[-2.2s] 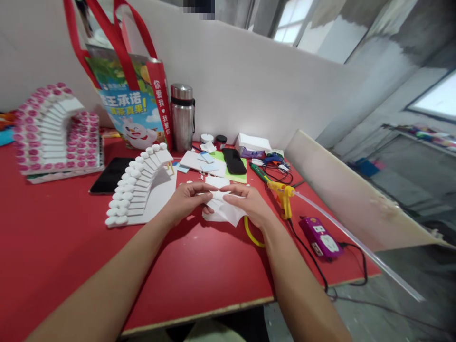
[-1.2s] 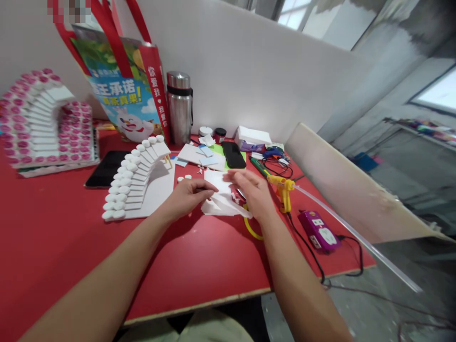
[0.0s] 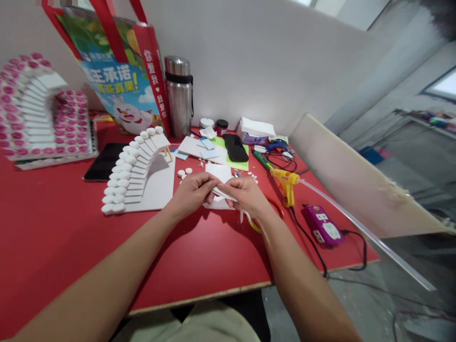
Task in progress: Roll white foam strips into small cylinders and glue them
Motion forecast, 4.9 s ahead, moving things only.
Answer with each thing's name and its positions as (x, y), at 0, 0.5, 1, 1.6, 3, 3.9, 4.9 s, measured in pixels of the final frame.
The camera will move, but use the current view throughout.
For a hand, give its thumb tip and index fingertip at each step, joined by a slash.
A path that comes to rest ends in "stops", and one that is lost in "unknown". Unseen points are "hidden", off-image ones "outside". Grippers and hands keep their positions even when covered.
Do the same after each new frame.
thin white foam strip: (227, 195) (218, 196) (221, 194) (221, 191) (230, 202) (238, 212) (218, 189)
left hand: (220, 181)/(220, 189) (217, 183)/(213, 189) (221, 185)/(214, 187) (218, 177)/(213, 184) (217, 178)/(212, 180) (220, 185)/(213, 185) (215, 184)/(206, 195)
right hand: (216, 183)/(226, 199) (211, 186)/(223, 204) (212, 182)/(224, 201) (214, 181)/(223, 199) (206, 177)/(216, 184) (215, 187)/(216, 194) (212, 187)/(215, 193)

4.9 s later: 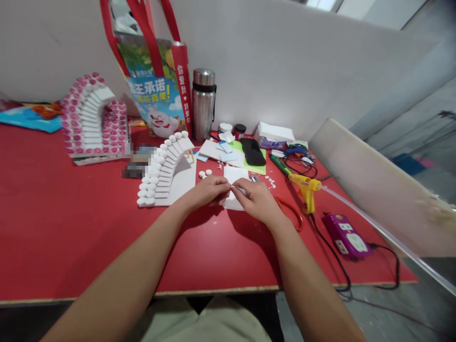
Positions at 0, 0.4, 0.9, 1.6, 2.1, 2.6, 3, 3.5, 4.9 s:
thin white foam strip: (237, 191) (236, 193) (237, 192) (230, 193) (235, 191) (248, 205) (244, 211) (247, 212) (243, 206)
left hand: (235, 186)/(226, 196) (234, 189)/(225, 197) (233, 189)/(227, 196) (228, 186)/(223, 193) (233, 186)/(228, 192) (232, 184)/(229, 192) (229, 186)/(228, 190) (229, 192)/(231, 191) (232, 178)/(237, 179)
right hand: (232, 189)/(234, 195) (234, 190)/(238, 198) (236, 190)/(239, 198) (230, 189)/(228, 191) (235, 187)/(237, 196) (235, 184)/(238, 188) (235, 183)/(238, 187) (236, 182)/(239, 187) (239, 171)/(234, 180)

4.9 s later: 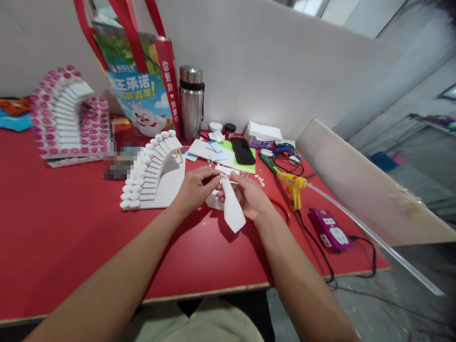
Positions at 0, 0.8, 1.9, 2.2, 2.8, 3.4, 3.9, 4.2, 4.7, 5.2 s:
thin white foam strip: (232, 205) (234, 205) (237, 204) (237, 204) (238, 205) (238, 196) (231, 188) (234, 197) (238, 199) (236, 200)
right hand: (227, 170)/(222, 179) (223, 179)/(227, 185) (226, 178)/(228, 182) (224, 179)/(226, 183) (224, 179)/(228, 184) (229, 172)/(228, 177) (223, 178)/(228, 189) (224, 178)/(226, 189) (228, 177)/(230, 185) (226, 174)/(227, 183)

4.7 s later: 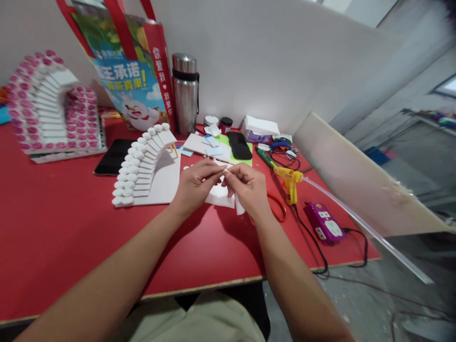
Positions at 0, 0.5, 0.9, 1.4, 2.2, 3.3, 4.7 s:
thin white foam strip: (234, 194) (232, 195) (233, 191) (226, 174) (226, 174) (231, 186) (222, 171)
right hand: (224, 171)/(226, 180) (222, 168)/(223, 178) (225, 166)/(220, 175) (220, 170)/(223, 178) (222, 172)/(222, 178) (235, 158)/(220, 171) (221, 174)/(217, 183)

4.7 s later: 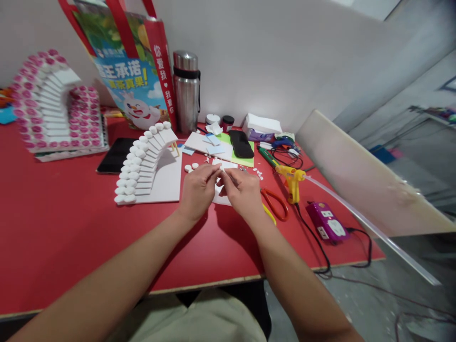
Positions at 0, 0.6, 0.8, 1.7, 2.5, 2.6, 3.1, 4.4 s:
thin white foam strip: (223, 169) (223, 171) (223, 169) (237, 185) (225, 171) stops
right hand: (221, 172)/(218, 182) (222, 171)/(218, 178) (223, 170)/(221, 177) (233, 163)/(220, 169) (221, 169)/(224, 185) (223, 171)/(223, 184) (222, 167)/(217, 177) (222, 169)/(218, 175)

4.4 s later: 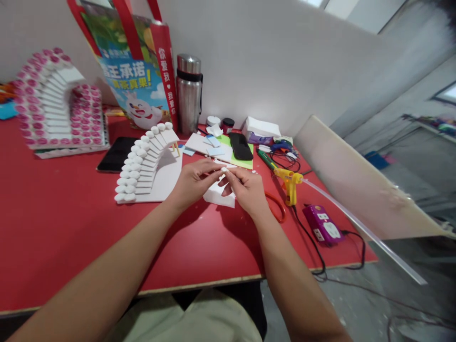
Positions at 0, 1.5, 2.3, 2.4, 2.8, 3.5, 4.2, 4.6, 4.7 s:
thin white foam strip: (224, 170) (233, 185) (229, 176) (225, 172) (232, 181) (223, 171) stops
left hand: (225, 172)/(229, 171) (224, 172)/(225, 170) (223, 170)/(220, 168) (222, 170)/(219, 167) (223, 171)/(221, 169) (225, 172)/(221, 169) (221, 173)/(225, 173) (225, 173)/(226, 169) (225, 173)/(228, 167)

